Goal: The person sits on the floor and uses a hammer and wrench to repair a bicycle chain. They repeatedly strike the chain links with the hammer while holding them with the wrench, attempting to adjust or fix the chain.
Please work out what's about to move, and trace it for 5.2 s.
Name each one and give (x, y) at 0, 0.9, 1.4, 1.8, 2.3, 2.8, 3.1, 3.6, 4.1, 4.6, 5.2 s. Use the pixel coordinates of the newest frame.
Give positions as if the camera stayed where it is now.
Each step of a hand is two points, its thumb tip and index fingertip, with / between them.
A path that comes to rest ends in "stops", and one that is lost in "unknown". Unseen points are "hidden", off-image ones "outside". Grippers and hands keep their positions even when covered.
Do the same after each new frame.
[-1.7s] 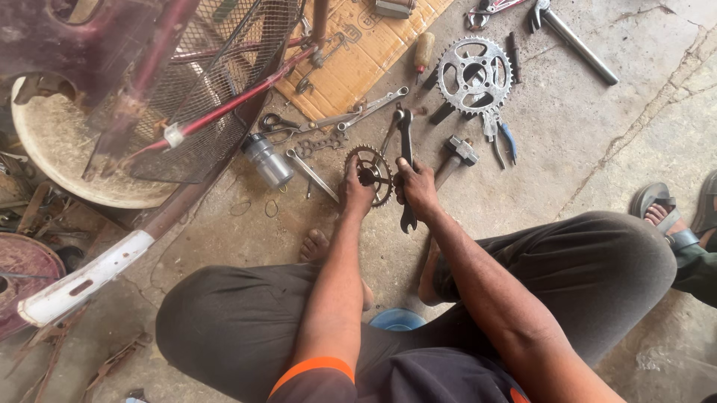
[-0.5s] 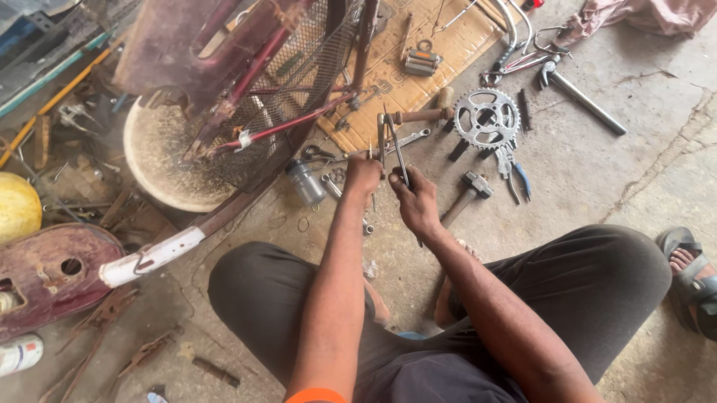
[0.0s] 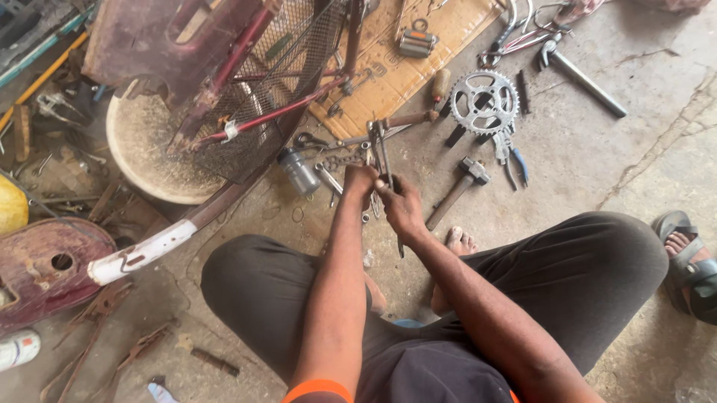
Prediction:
rusty crank arm with chainring: (372, 154) (371, 154) (380, 178) (384, 171) (394, 167) (399, 163) (403, 169) (404, 165) (396, 165) (389, 163) (387, 164)
long flat open-ended wrench: (389, 185) (382, 172) (389, 189) (395, 180) (412, 177) (416, 175) (419, 179) (414, 176) (418, 177) (411, 172) (408, 172)
left hand: (377, 167)/(380, 163) (384, 161)/(383, 165) (385, 182)/(384, 182) (397, 174)/(394, 177) (398, 174)/(400, 176) (403, 165)/(402, 171) (404, 173)/(400, 174) (401, 162)/(399, 168) (397, 174)/(385, 160) (392, 179)/(380, 166) (386, 175)/(375, 157)
right hand: (376, 181)/(376, 181) (380, 194)/(381, 182) (379, 211)/(384, 199) (390, 189)/(393, 197) (420, 197)/(423, 196) (417, 196)/(423, 176) (419, 203)/(422, 187) (414, 195)/(414, 177) (412, 192)/(421, 176) (412, 194)/(416, 176) (406, 193)/(409, 187)

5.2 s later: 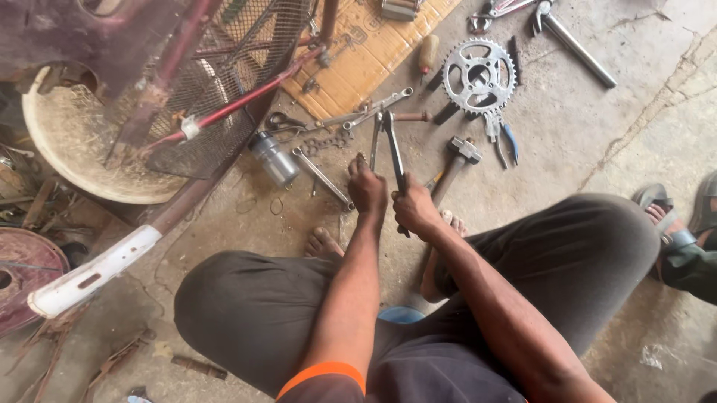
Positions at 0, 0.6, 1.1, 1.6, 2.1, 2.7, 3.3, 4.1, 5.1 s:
long flat open-ended wrench: (398, 171) (387, 157) (398, 163) (391, 166) (391, 168) (402, 169) (407, 170) (398, 159) (395, 160)
left hand: (371, 172)/(358, 151) (367, 159)/(357, 139) (364, 164)/(354, 143) (365, 163)/(353, 145) (370, 163)/(358, 145) (378, 164)/(369, 149) (377, 164)/(368, 149) (374, 160)/(369, 149) (386, 167)/(379, 168)
right hand: (396, 196)/(399, 188) (388, 179)/(394, 161) (399, 183)/(400, 181) (396, 190)/(396, 187) (397, 184)/(395, 180) (400, 189)/(400, 190) (404, 187)/(406, 181) (398, 179)/(397, 171) (391, 164)/(396, 170)

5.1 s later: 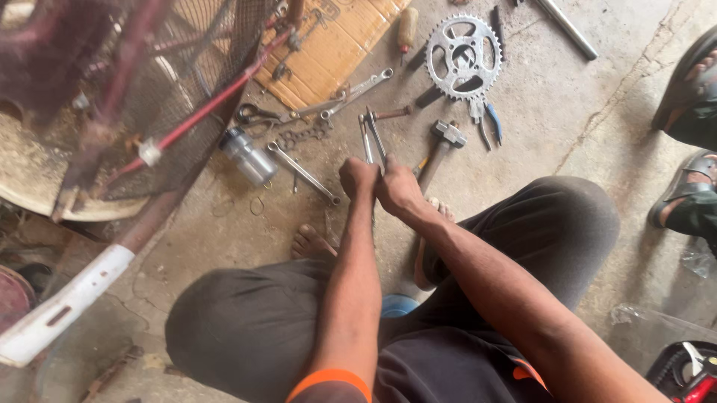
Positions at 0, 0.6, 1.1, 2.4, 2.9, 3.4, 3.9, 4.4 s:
rusty crank arm with chainring: (367, 154) (362, 151) (376, 159) (389, 145) (384, 141) (383, 134) (391, 130) (393, 150)
long flat open-ended wrench: (383, 160) (373, 155) (392, 171) (400, 151) (400, 142) (397, 139) (403, 137) (410, 164)
left hand: (373, 166)/(366, 165) (364, 157)/(359, 159) (372, 160)/(369, 167) (401, 156)/(387, 158) (386, 147)/(382, 140) (387, 143)/(385, 138) (400, 143)/(392, 133) (386, 144)/(382, 154)
right hand: (380, 166)/(385, 170) (372, 174)/(379, 148) (380, 180)/(389, 184) (384, 151)/(384, 152) (396, 152)/(397, 158) (376, 139)/(383, 149) (393, 131)/(397, 143) (402, 185)/(405, 190)

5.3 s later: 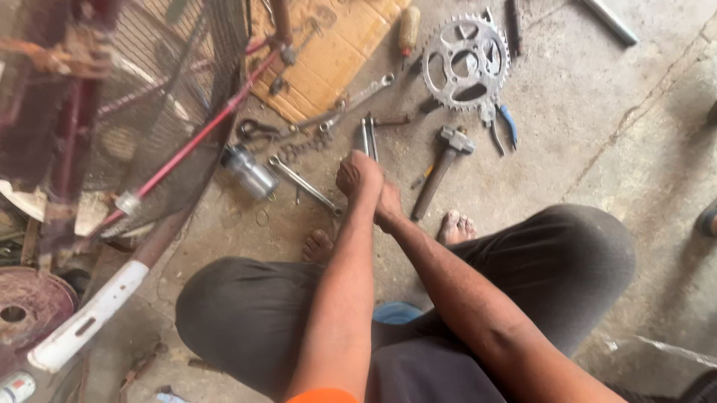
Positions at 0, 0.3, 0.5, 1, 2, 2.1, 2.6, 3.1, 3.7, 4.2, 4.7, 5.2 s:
rusty crank arm with chainring: (365, 149) (372, 149) (361, 148) (365, 144) (361, 142) (362, 145) (365, 149) (324, 95) (396, 131) (397, 134) (381, 197) (352, 228)
long flat open-ended wrench: (374, 157) (384, 172) (372, 169) (377, 168) (370, 168) (373, 169) (387, 173) (414, 177) (461, 110) (469, 108) (447, 123) (400, 136)
left hand: (365, 159)/(367, 165) (362, 154)/(363, 159) (349, 153)/(349, 159) (360, 149)/(360, 160) (354, 146)/(355, 157) (357, 150)/(359, 162) (366, 159)/(366, 166) (309, 105)/(305, 114) (381, 150)/(373, 149) (386, 151)/(378, 148) (390, 158)/(360, 132) (362, 229)/(341, 219)
right hand: (352, 184)/(365, 188) (372, 182)/(375, 188) (361, 178)/(370, 180) (366, 184)/(372, 183) (353, 179)/(364, 184) (355, 181)/(366, 182) (378, 185)/(381, 197) (394, 174)/(394, 169) (423, 124)/(415, 108) (417, 122)/(422, 104) (415, 134)/(400, 138) (380, 171)/(357, 164)

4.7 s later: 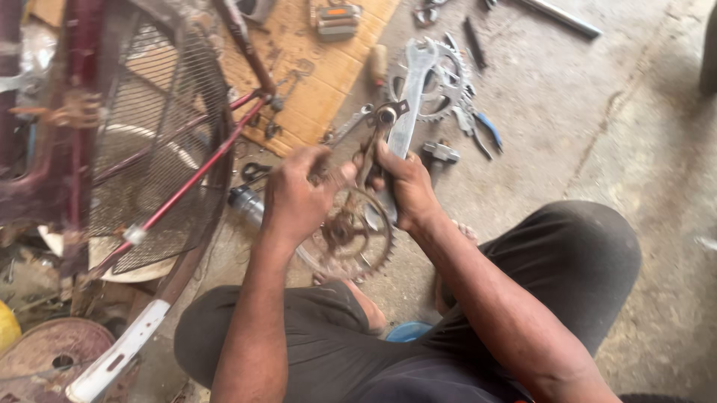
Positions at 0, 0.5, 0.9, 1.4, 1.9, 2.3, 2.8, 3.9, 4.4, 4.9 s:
rusty crank arm with chainring: (356, 207) (330, 239) (316, 245) (313, 244) (340, 204) (335, 205) (353, 211) (352, 184) (351, 179) (355, 179)
long flat open-ended wrench: (402, 129) (357, 147) (339, 149) (332, 149) (356, 140) (348, 149) (381, 148) (462, 190) (458, 202) (458, 202)
small wooden-handled sledgehammer: (435, 166) (435, 166) (435, 166) (435, 166) (435, 166) (435, 166) (435, 166) (435, 166) (424, 184) (386, 149)
left hand: (353, 167)/(327, 151) (336, 237)/(317, 230) (322, 244)/(303, 235) (318, 243)/(299, 233) (327, 172)/(326, 160) (308, 168)/(319, 170) (355, 198)/(327, 190) (340, 186)/(334, 192) (348, 191)/(342, 193) (344, 183)/(344, 186)
right hand: (379, 145)/(368, 152) (348, 182)/(332, 181) (328, 187)/(314, 187) (322, 187)/(309, 186) (332, 171)/(328, 172) (319, 182)/(322, 175) (349, 167)/(353, 173) (422, 190)/(436, 186) (406, 193)/(415, 198) (375, 175)/(390, 176)

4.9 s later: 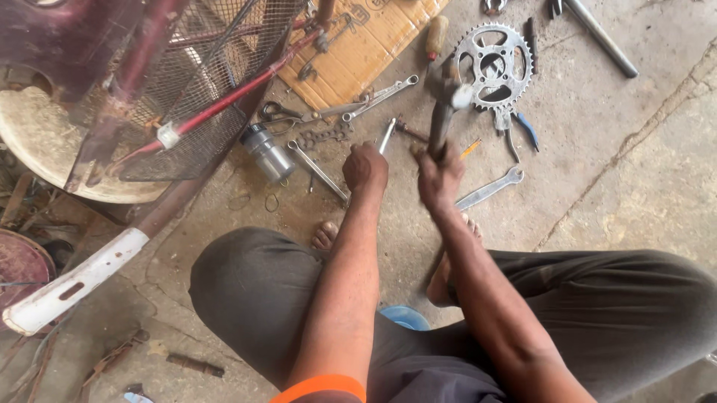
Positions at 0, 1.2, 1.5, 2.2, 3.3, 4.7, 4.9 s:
rusty crank arm with chainring: (382, 146) (382, 145) (381, 145) (379, 154) (362, 157) (361, 159) (372, 157)
small wooden-handled sledgehammer: (444, 118) (468, 85) (421, 129) (476, 89) (412, 136) (400, 142) (424, 108)
left hand: (370, 147)/(368, 150) (366, 147)/(372, 163) (372, 149)/(366, 156) (351, 155)/(351, 159) (325, 155)/(322, 158) (341, 116)/(339, 114) (343, 124)/(341, 116)
right hand: (415, 145)/(429, 150) (437, 115)/(448, 115) (400, 151)/(411, 142) (432, 128)/(448, 124) (409, 173)/(417, 169) (398, 165)/(410, 168) (415, 139)/(416, 145)

